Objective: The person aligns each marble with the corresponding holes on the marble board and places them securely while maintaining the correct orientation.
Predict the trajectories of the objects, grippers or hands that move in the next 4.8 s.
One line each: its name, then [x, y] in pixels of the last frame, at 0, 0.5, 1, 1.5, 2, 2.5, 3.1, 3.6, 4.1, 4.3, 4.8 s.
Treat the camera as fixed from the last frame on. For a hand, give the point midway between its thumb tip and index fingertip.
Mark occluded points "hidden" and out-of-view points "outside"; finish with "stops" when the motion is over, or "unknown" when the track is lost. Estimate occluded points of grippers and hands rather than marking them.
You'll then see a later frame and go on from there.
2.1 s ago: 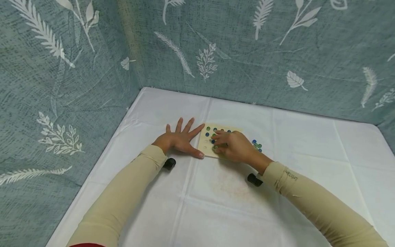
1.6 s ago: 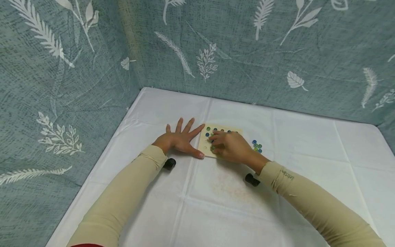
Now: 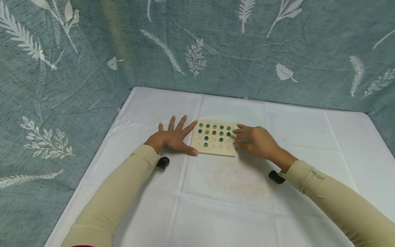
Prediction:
green glass marble: hidden hidden [249, 143] [250, 143] [247, 145] [243, 149] [240, 148] [234, 148] [229, 147] [227, 147] [223, 147]
right hand: [227, 142] [240, 142] [246, 144] [243, 145] [239, 147] [235, 150] [231, 147] [225, 144] [220, 145] [218, 145] [214, 145]

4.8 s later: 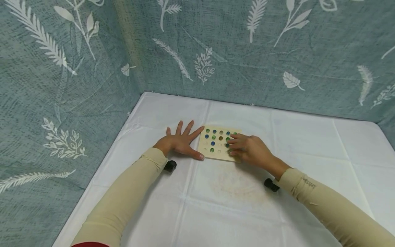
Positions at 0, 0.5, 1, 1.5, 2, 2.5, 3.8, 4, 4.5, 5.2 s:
blue glass marble: [260, 150] [260, 150] [260, 150] [260, 150] [260, 150] [260, 150] [257, 150] [256, 150] [255, 147] [251, 147]
right hand: [220, 150] [218, 151] [217, 153] [219, 152] [232, 147] [248, 146] [248, 150] [248, 149] [247, 147] [241, 147]

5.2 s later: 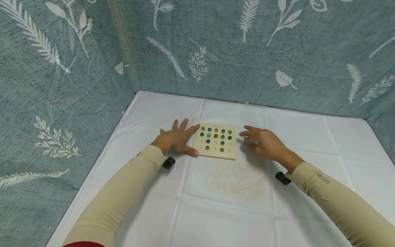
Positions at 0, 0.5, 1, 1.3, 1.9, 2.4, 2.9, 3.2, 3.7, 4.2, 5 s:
blue glass marble: [245, 144] [235, 145] [228, 145] [223, 144] [216, 144] [211, 144] [205, 145] [203, 145] [199, 146] stops
right hand: [236, 145] [226, 145] [218, 146] [214, 146] [207, 145] [200, 146] [195, 146] [193, 147] [190, 148] [190, 148] [214, 141]

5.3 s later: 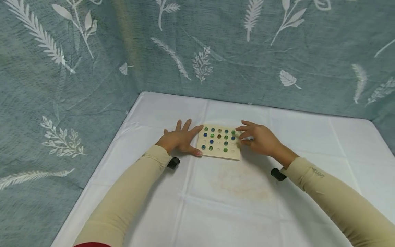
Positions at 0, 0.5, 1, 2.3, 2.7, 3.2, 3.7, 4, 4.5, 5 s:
blue glass marble: [251, 140] [251, 140] [252, 141] [246, 139] [242, 141] [237, 144] [235, 148] [234, 149] stops
right hand: [231, 140] [246, 142] [243, 138] [235, 138] [231, 140] [227, 144] [225, 147] [224, 148] [222, 151] [222, 152]

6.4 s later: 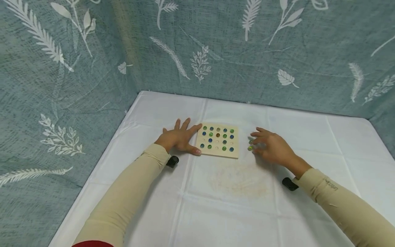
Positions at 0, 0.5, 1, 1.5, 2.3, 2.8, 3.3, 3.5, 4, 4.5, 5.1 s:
green glass marble: hidden [255, 142] [255, 142] [254, 141] [250, 141] [248, 141] [244, 141] [242, 142] [237, 142] [231, 143] [224, 144]
right hand: [243, 147] [245, 143] [244, 142] [244, 142] [241, 142] [238, 142] [234, 142] [233, 142] [228, 142] [222, 143] [215, 143]

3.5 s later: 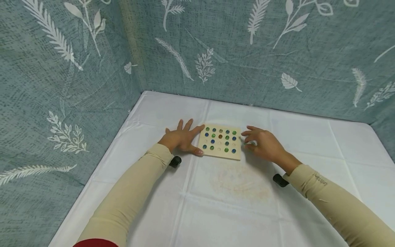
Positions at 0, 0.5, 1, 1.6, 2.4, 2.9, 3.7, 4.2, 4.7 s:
green glass marble: [244, 143] [239, 144] [234, 144] [227, 145] [221, 146] stops
right hand: [235, 144] [231, 144] [225, 144] [218, 145] [212, 147] [211, 149] [230, 144] [243, 144] [244, 149]

